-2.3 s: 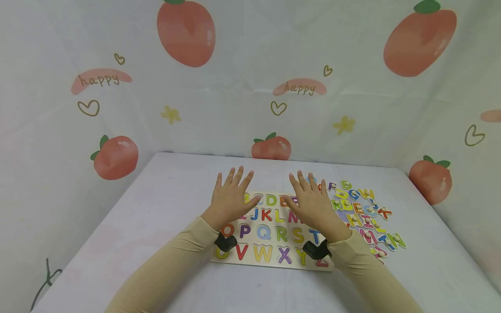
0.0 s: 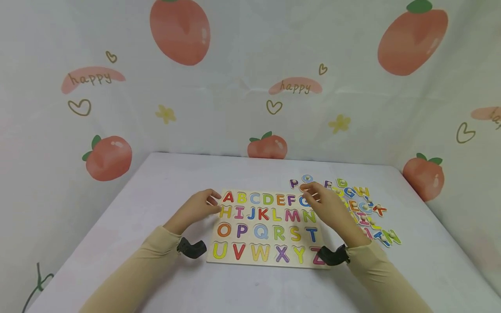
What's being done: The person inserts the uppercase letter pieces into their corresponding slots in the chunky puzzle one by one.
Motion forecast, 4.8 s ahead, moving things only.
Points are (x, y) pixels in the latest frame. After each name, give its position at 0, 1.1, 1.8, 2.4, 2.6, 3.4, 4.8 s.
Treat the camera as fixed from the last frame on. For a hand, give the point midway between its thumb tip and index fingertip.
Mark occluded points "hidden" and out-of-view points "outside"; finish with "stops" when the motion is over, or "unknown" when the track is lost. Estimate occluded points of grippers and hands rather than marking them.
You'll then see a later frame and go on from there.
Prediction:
left hand: (218, 205) (214, 216) stops
right hand: (301, 192) (329, 188) (337, 180) (327, 172) (323, 174) (317, 186) (316, 184)

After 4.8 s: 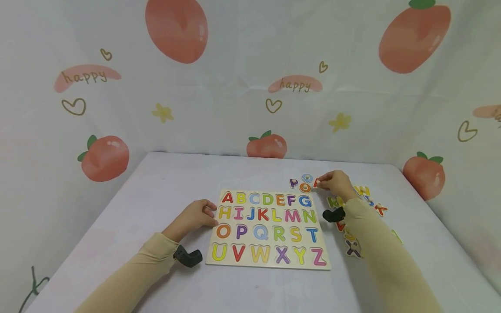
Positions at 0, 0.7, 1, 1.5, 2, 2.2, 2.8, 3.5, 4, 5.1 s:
red letter A piece: (318, 183) (278, 183) (257, 188) (235, 193) (229, 195) stops
right hand: (317, 184) (277, 184) (254, 190) (232, 194) (226, 195) (225, 195) (223, 197) (224, 199) (224, 199) (280, 179)

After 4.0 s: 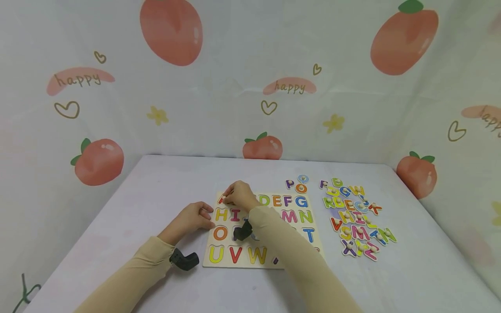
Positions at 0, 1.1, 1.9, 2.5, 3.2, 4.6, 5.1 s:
yellow letter B piece: (338, 203) (338, 203) (338, 203) (338, 203) (337, 201) (255, 189) (241, 194)
right hand: (220, 201) (276, 180) (343, 178) (340, 199) (339, 203) (253, 190) (238, 195)

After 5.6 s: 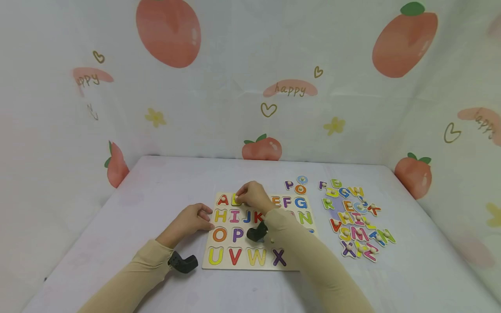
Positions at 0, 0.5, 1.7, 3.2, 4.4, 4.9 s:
right hand: (234, 200) (233, 201) (235, 201) (337, 178) (362, 191) (358, 208)

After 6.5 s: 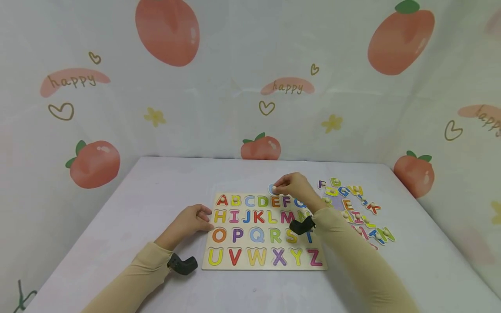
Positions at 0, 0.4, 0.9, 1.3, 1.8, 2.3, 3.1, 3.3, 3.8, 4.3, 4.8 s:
light blue letter C piece: (273, 189) (253, 197) (249, 200) stops
right hand: (273, 190) (253, 197) (246, 201) (246, 201) (246, 201) (258, 193) (333, 170) (336, 174) (336, 180) (336, 182) (335, 174)

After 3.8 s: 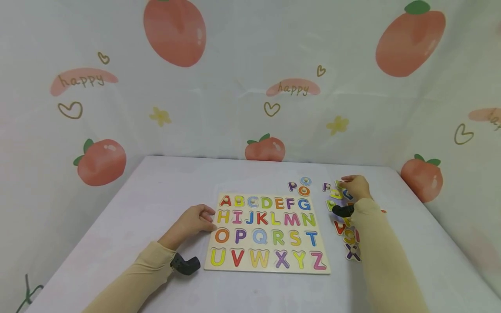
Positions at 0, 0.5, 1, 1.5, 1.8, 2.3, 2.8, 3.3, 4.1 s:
green letter D piece: (341, 184) (341, 184) (341, 176) (313, 170) (292, 180) (272, 196) (266, 202) stops
right hand: (341, 183) (341, 185) (340, 177) (313, 170) (291, 181) (270, 197) (263, 203) stops

